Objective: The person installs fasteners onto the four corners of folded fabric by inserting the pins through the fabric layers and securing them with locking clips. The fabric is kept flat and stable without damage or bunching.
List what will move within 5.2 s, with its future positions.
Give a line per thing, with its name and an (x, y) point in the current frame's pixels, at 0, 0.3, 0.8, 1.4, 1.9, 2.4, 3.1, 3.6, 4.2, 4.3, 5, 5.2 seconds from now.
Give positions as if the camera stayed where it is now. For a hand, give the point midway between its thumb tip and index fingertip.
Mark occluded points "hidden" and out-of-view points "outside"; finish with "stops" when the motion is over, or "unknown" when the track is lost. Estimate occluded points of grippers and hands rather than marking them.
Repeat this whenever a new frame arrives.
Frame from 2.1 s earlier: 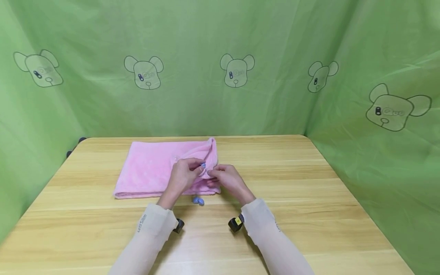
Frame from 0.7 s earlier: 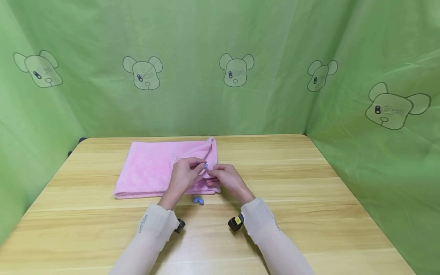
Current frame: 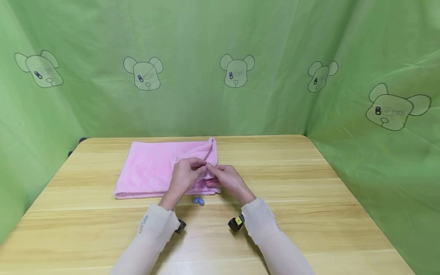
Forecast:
left hand: (217, 165) (215, 166) (216, 169) (217, 172) (215, 172) (193, 157) (194, 164) (212, 172) (215, 183) (214, 180) (212, 176) (215, 176)

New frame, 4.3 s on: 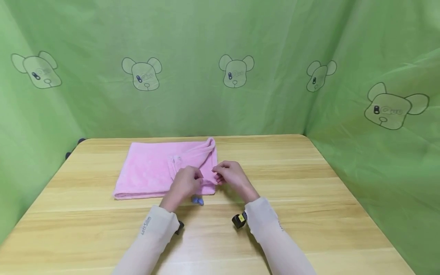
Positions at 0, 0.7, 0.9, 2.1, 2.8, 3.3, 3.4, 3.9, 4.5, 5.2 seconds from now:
right hand: (224, 170) (223, 173) (223, 172) (230, 166) (240, 178) (244, 179) (243, 179) (241, 173) (238, 167) (234, 169)

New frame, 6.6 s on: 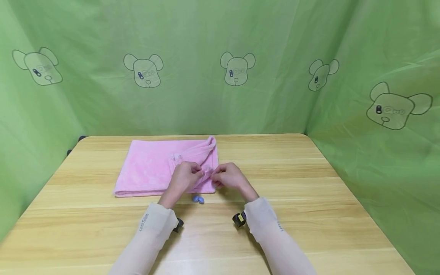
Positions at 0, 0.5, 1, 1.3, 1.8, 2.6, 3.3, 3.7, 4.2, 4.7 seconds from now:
left hand: (215, 172) (215, 172) (216, 172) (216, 171) (217, 175) (217, 175) (218, 176) (217, 176) (207, 190) (207, 199)

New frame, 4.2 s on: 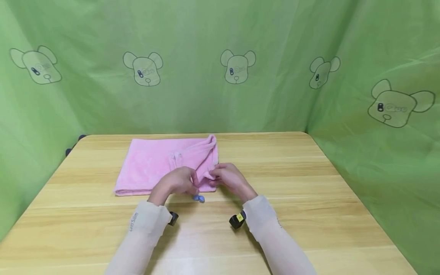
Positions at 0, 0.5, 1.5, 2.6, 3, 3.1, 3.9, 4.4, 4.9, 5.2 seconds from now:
blue fastener cap: (197, 198) (197, 197) (197, 173) (203, 166) (203, 166) (204, 167) (206, 168) stops
left hand: (208, 189) (208, 198) (209, 174) (215, 166) stops

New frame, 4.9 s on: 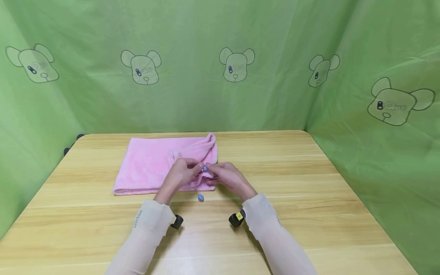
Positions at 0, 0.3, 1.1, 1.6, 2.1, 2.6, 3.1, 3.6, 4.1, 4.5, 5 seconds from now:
blue fastener cap: (205, 168) (205, 169) (206, 168) (195, 154) hidden hidden hidden hidden hidden hidden hidden
left hand: (215, 165) (215, 167) (215, 174) (205, 160) (191, 161) (192, 163) (216, 177) (218, 187) (216, 186) (215, 185) (215, 176)

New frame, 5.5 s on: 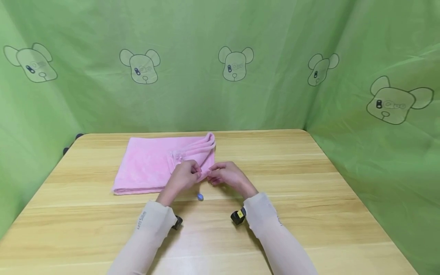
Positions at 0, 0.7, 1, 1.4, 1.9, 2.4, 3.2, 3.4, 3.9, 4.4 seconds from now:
clear fastener pin: hidden hidden hidden hidden hidden hidden hidden (222, 173) (208, 174) (206, 175)
right hand: (218, 173) (218, 171) (219, 171) (219, 170) (232, 165) (240, 177) (243, 178) (235, 175) (219, 178) (218, 179)

